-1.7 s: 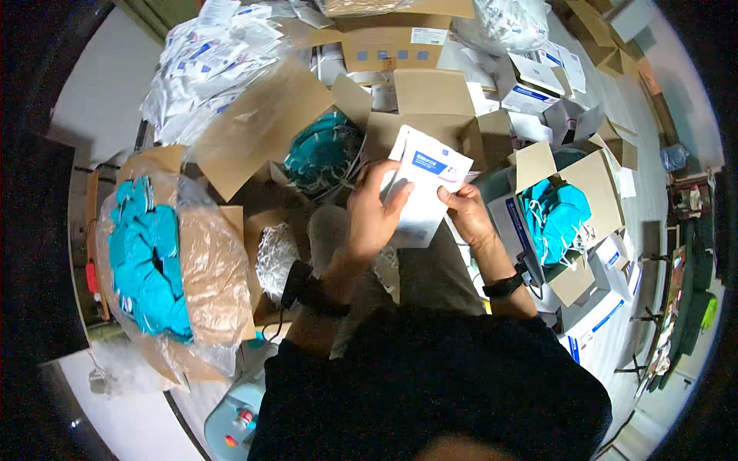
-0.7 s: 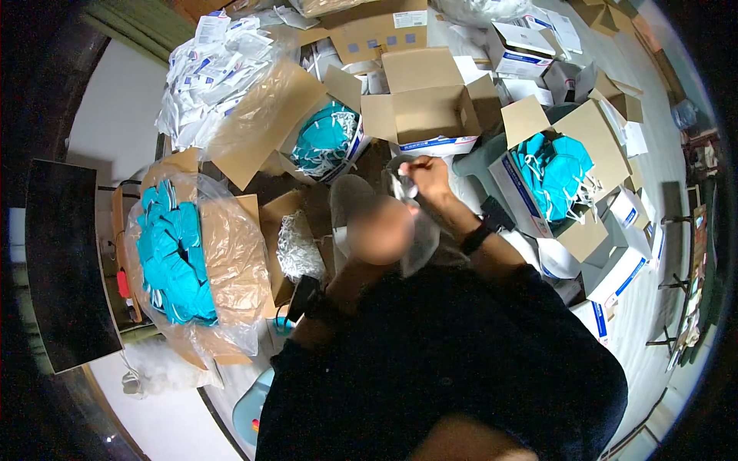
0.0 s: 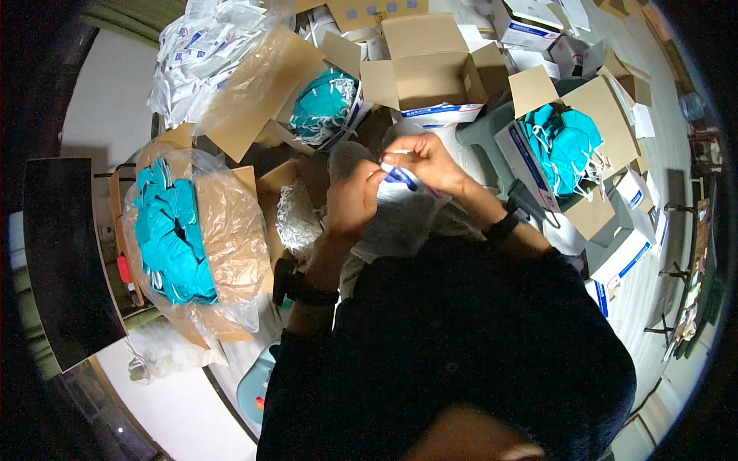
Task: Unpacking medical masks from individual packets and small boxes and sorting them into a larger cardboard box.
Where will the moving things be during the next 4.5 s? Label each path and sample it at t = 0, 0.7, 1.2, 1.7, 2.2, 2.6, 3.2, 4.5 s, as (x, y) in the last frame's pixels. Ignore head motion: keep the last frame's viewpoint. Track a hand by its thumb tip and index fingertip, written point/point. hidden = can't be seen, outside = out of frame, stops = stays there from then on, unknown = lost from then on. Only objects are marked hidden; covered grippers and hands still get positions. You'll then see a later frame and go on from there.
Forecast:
white and blue mask packet: (399, 210) (411, 180) (399, 194) (380, 169) (394, 163) (373, 157) (458, 140) (334, 106)
teal folded mask: hidden hidden hidden (378, 189) (335, 155) (340, 239) (327, 206) hidden
teal folded mask: hidden hidden hidden hidden hidden (370, 174) (343, 151) hidden
left hand: (383, 173)/(379, 168) (393, 192)/(397, 187) (344, 198)/(344, 191) (344, 184)/(349, 183) (292, 174)/(299, 170) (348, 181)/(344, 172) (314, 155)/(317, 159) (317, 111)/(317, 100)
right hand: (388, 161)/(387, 163) (398, 128)/(401, 134) (440, 117)/(421, 122) (409, 183)/(401, 168) (423, 169)/(424, 165) (416, 172)/(419, 168) (481, 141)/(483, 144) (408, 134)/(407, 136)

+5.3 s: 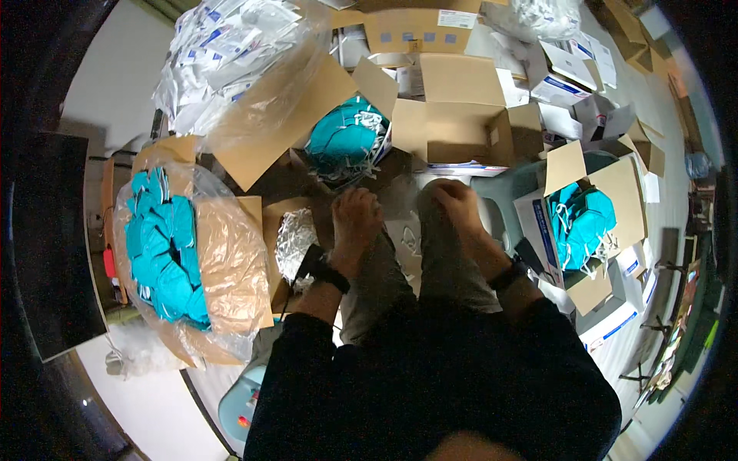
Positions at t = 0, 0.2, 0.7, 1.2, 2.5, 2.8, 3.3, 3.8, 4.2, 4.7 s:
bunch of teal masks with white straps: hidden (344, 133) (338, 136) (339, 134) (420, 280) (442, 285) (459, 259) (463, 281) (444, 299) (451, 280)
left hand: (379, 208)/(373, 197) (371, 202)/(365, 196) (356, 205)/(351, 202) (354, 207)/(353, 207) (402, 250)/(400, 237) (408, 254)/(407, 244) (463, 280)/(466, 271) (431, 286)/(442, 300) (437, 268)/(441, 288) (420, 301)/(419, 321)
right hand: (435, 189)/(433, 186) (383, 164)/(388, 152) (343, 145)/(349, 105) (362, 141)/(362, 127) (437, 279)/(439, 266) (464, 246)/(469, 247) (480, 215)/(483, 215) (492, 215)/(493, 205) (448, 267)/(446, 259) (498, 189)/(504, 197)

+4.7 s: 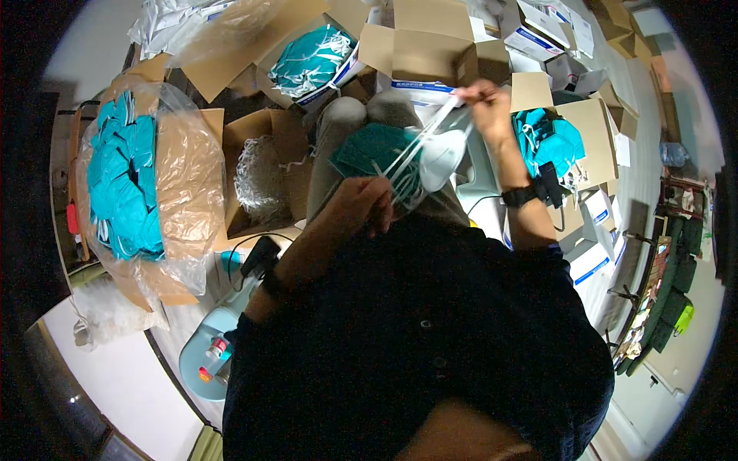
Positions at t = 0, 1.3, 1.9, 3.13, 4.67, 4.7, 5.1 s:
bunch of teal masks with white straps: (413, 157) (386, 153) (403, 128) (415, 113) (400, 142) (402, 143) (436, 131)
left hand: (381, 181)/(380, 207) (363, 176)/(359, 175) (395, 147)/(387, 143) (396, 144)/(400, 163) (394, 128)/(401, 151) (397, 128)/(404, 151) (394, 177)/(394, 200)
right hand: (460, 92)/(466, 99) (378, 128)/(373, 112) (411, 86)/(415, 93) (439, 81)/(437, 81) (402, 107)/(414, 110) (407, 98)/(420, 102) (450, 65)/(459, 71)

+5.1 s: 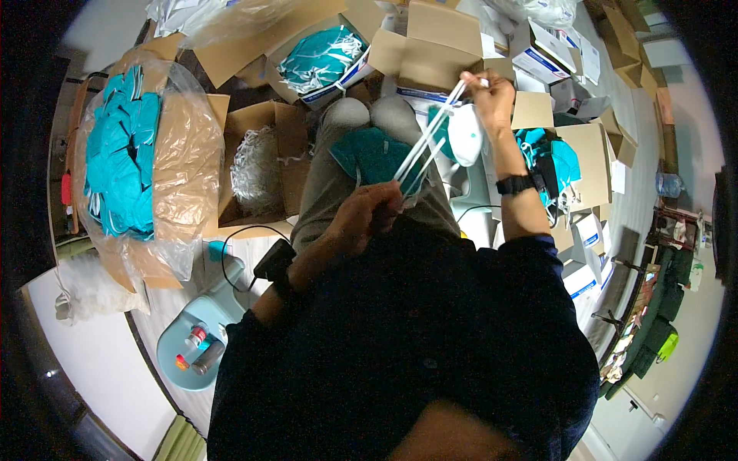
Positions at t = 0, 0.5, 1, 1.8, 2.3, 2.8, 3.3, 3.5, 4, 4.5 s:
bunch of teal masks with white straps: (438, 138) (425, 146) (425, 158) (397, 166) (410, 127) (439, 133) (439, 125) (444, 123) (427, 143) (394, 140)
left hand: (392, 180)/(391, 202) (400, 151)/(421, 163) (410, 159)/(420, 164) (379, 169)/(362, 159) (393, 145)/(398, 148) (403, 136)/(398, 118) (427, 158)/(429, 152) (416, 157)/(413, 168) (385, 122)/(394, 147) (400, 146)/(399, 162)
right hand: (458, 77)/(466, 83) (433, 124)/(434, 117) (465, 109)/(433, 125) (432, 161)/(436, 153) (437, 151)/(433, 161) (457, 138)/(449, 131) (461, 124)/(454, 120) (465, 121)/(457, 119) (444, 138)/(446, 116) (420, 143)/(406, 133)

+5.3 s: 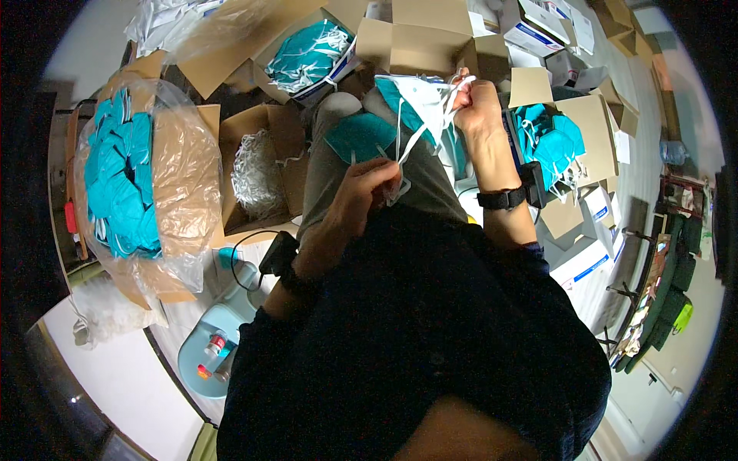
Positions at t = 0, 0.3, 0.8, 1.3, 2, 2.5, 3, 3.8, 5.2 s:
bunch of teal masks with white straps: (424, 115) (437, 87) (428, 135) (393, 147) (459, 145) (422, 105) (423, 98) (434, 135) (407, 153)
left hand: (392, 164)/(392, 184) (387, 174)/(387, 191) (373, 160)/(377, 180) (364, 173)/(378, 183) (345, 113)/(341, 111) (381, 96)/(383, 100) (424, 118)/(426, 108) (370, 107)/(386, 130) (390, 135)/(394, 153)
right hand: (471, 77)/(473, 68) (476, 68)/(473, 65) (441, 107)/(436, 112) (408, 146)/(406, 141) (473, 135)/(478, 120) (453, 82)/(453, 105) (450, 79)/(448, 96) (434, 114)/(433, 85) (403, 149)/(383, 123)

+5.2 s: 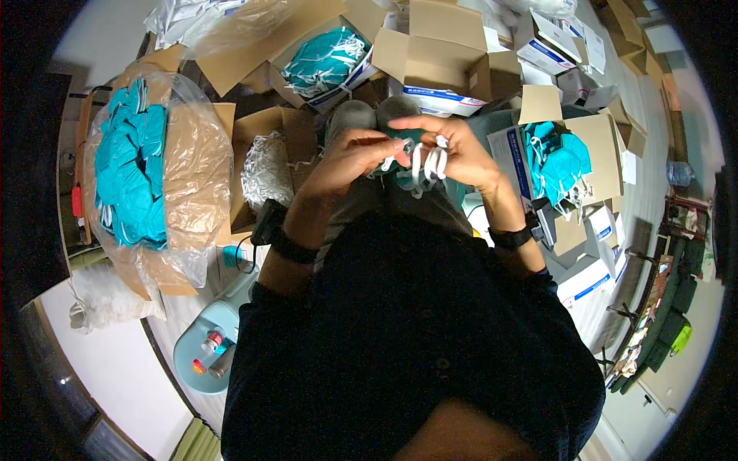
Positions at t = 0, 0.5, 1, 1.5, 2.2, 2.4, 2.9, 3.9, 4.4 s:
bunch of teal masks with white straps: (417, 164) (419, 155) (432, 164) (437, 126) (470, 148) (466, 118) (453, 60) (430, 67) (430, 67)
small stack of teal masks: hidden hidden hidden hidden (322, 55) (322, 55) (322, 55) (345, 56) (393, 92)
left hand: (401, 145)/(404, 164) (414, 143)/(422, 156) (414, 177)/(408, 190) (395, 185)/(402, 204) (359, 122)/(366, 135) (357, 122)/(363, 134) (335, 103)/(346, 103) (341, 75)/(341, 84) (370, 129)/(366, 146)
right hand: (414, 160)/(395, 133) (429, 140)/(418, 131) (446, 124)/(437, 116) (474, 94)/(464, 92) (496, 108)/(484, 101) (500, 87)/(490, 74) (479, 50)/(480, 36) (428, 81)/(425, 79) (434, 83)/(434, 81)

